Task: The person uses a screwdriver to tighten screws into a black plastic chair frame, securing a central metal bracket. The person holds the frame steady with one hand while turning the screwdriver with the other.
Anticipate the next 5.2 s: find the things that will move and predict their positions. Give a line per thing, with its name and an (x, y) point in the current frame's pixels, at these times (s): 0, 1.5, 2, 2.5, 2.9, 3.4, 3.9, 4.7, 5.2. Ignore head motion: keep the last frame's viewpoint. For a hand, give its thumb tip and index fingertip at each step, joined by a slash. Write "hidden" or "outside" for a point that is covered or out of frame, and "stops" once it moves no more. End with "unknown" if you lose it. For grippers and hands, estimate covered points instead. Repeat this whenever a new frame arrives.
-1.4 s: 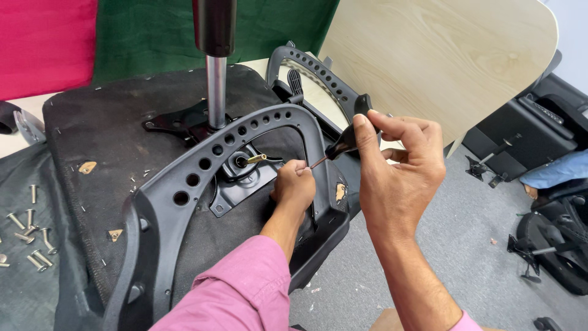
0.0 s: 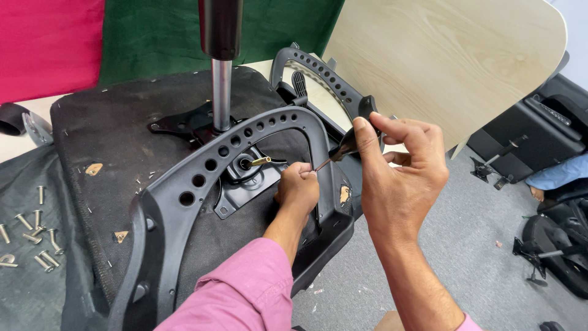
black-handled screwdriver: (347, 145) (356, 143) (346, 146) (356, 154) (369, 154) (376, 153) (356, 150) (372, 143) (381, 146)
left hand: (312, 173)/(313, 169) (313, 174)/(312, 170) (312, 175)/(310, 171) (313, 177)/(310, 170) (311, 177)/(308, 172) (310, 179)/(308, 173) (304, 177)/(303, 172) (317, 187)/(310, 173) (320, 187)/(314, 173)
right hand: (360, 122)/(370, 118) (381, 132)/(386, 115) (361, 129)/(372, 113) (362, 133)/(374, 122) (380, 133)/(389, 123) (387, 142)/(399, 126) (363, 133)/(374, 125) (386, 127)/(399, 109) (400, 133)/(419, 109)

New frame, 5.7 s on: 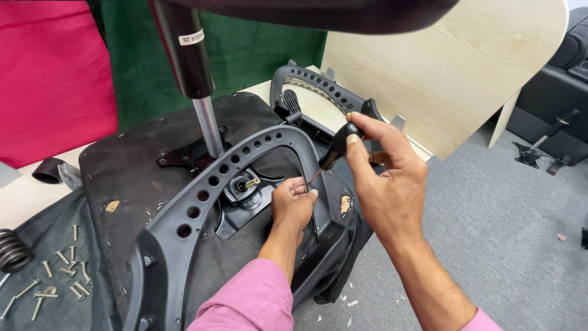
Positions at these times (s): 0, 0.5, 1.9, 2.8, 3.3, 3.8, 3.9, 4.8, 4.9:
black-handled screwdriver: (335, 151) (338, 151) (366, 152) (367, 136) (364, 132) (284, 136) (255, 138) (197, 147) (200, 146)
black plastic armrest frame with holes: (206, 185) (209, 183) (219, 177) (210, 186) stops
small silver screw: hidden hidden (305, 180) (300, 166) (293, 160) (215, 170) (188, 174) hidden hidden
left hand: (315, 192)/(309, 180) (312, 190)/(306, 178) (313, 187)/(299, 183) (312, 175)/(296, 156) (290, 162)/(292, 152) (208, 170)/(216, 160) (181, 176)/(188, 167) (135, 204)/(139, 197) (142, 188)/(142, 185)
right hand: (349, 139)/(352, 114) (344, 148)/(358, 118) (381, 134)/(396, 111) (389, 109)/(404, 90) (389, 104)/(404, 87) (304, 114)/(315, 90) (277, 118)/(286, 98) (196, 128)/(209, 113) (201, 127)/(214, 110)

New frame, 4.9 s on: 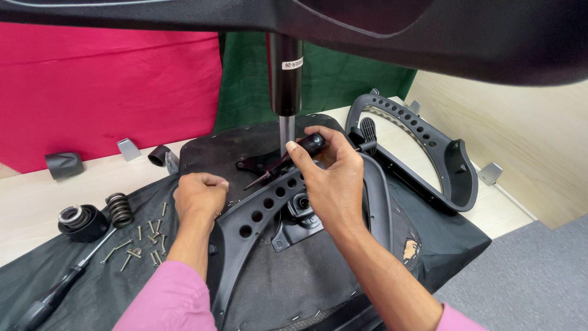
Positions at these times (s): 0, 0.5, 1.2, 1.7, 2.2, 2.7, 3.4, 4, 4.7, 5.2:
black-handled screwdriver: (286, 162) (358, 153) (455, 179) (457, 213) (454, 217) (453, 219) (459, 212) (457, 207) (454, 210) (453, 215)
black plastic armrest frame with holes: (259, 202) (276, 190) (282, 192) (291, 182) (289, 185) (291, 184) (286, 187) (283, 178) stops
left hand: (225, 187)/(225, 185) (282, 199)/(272, 188) (284, 185)/(269, 184) (290, 184)/(271, 186) (288, 187)/(271, 192) (288, 187)/(272, 193) (373, 218)/(368, 208) (385, 205)/(378, 212) stops
right hand: (290, 145)/(304, 132) (376, 136)/(392, 121) (483, 160)/(508, 150) (466, 196)/(491, 179) (467, 201)/(493, 185) (465, 204)/(491, 188) (468, 197)/(494, 182) (472, 193)/(498, 180) (467, 198)/(491, 185) (464, 207)/(487, 189)

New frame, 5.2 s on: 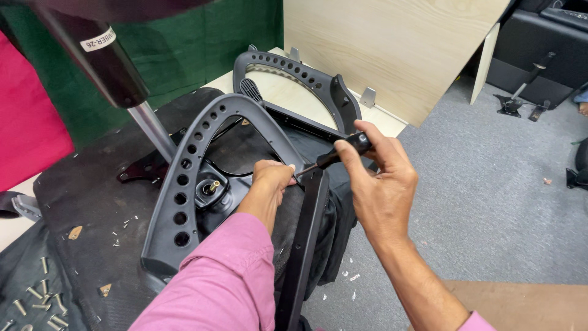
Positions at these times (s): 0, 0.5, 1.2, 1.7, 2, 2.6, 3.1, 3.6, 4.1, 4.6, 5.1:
black-handled screwdriver: (332, 157) (326, 151) (329, 145) (327, 131) (315, 120) (309, 119) (312, 110) (324, 100) (323, 104) (321, 103) (316, 107)
black plastic armrest frame with holes: (176, 178) (174, 178) (180, 179) (177, 189) (176, 193) (175, 204) (171, 213) (156, 217) (154, 222) (158, 224) (160, 225)
left hand: (291, 167)/(290, 171) (293, 166)/(291, 171) (295, 165)/(291, 168) (288, 159)/(281, 164) (285, 158)/(285, 164) (283, 158)/(282, 161) (275, 150)/(271, 157) (273, 154)/(268, 156) (268, 160)/(268, 163) stops
right hand: (338, 146)/(353, 120) (328, 152)/(333, 116) (330, 141)/(345, 123) (330, 129)/(331, 105) (315, 116)/(312, 91) (315, 110)/(309, 87) (318, 102)/(314, 81) (327, 95)/(324, 73) (330, 102)/(322, 79) (325, 100)/(321, 75) (314, 101)/(312, 80)

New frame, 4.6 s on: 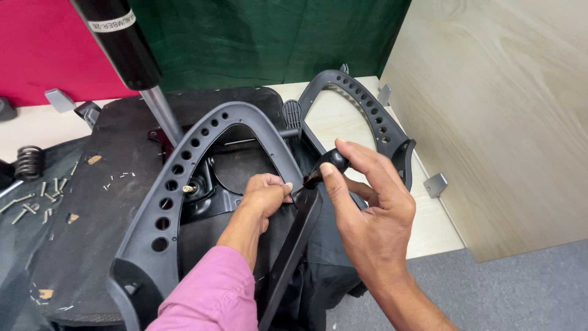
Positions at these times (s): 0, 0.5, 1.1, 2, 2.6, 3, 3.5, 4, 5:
black-handled screwdriver: (318, 174) (305, 175) (311, 158) (320, 169) (320, 175) (315, 174) (317, 174) (310, 180) (309, 179)
right hand: (326, 173)/(337, 143) (308, 167)/(319, 144) (317, 153)/(329, 123) (330, 163)/(339, 137) (326, 175)/(341, 150) (324, 173)/(333, 147) (314, 179)/(331, 155) (309, 175)/(321, 155) (313, 179)/(327, 146)

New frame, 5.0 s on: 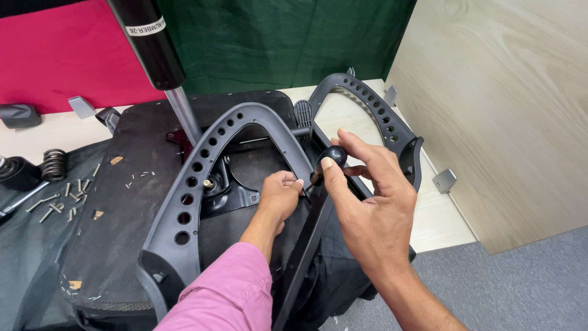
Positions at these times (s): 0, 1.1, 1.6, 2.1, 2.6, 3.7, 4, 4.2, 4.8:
right hand: (328, 165)/(339, 133) (323, 165)/(335, 141) (334, 164)/(341, 145) (323, 166)/(332, 143) (337, 164)/(344, 139) (325, 166)/(336, 144) (327, 166)/(332, 145) (326, 164)/(337, 147) (317, 156)/(324, 134)

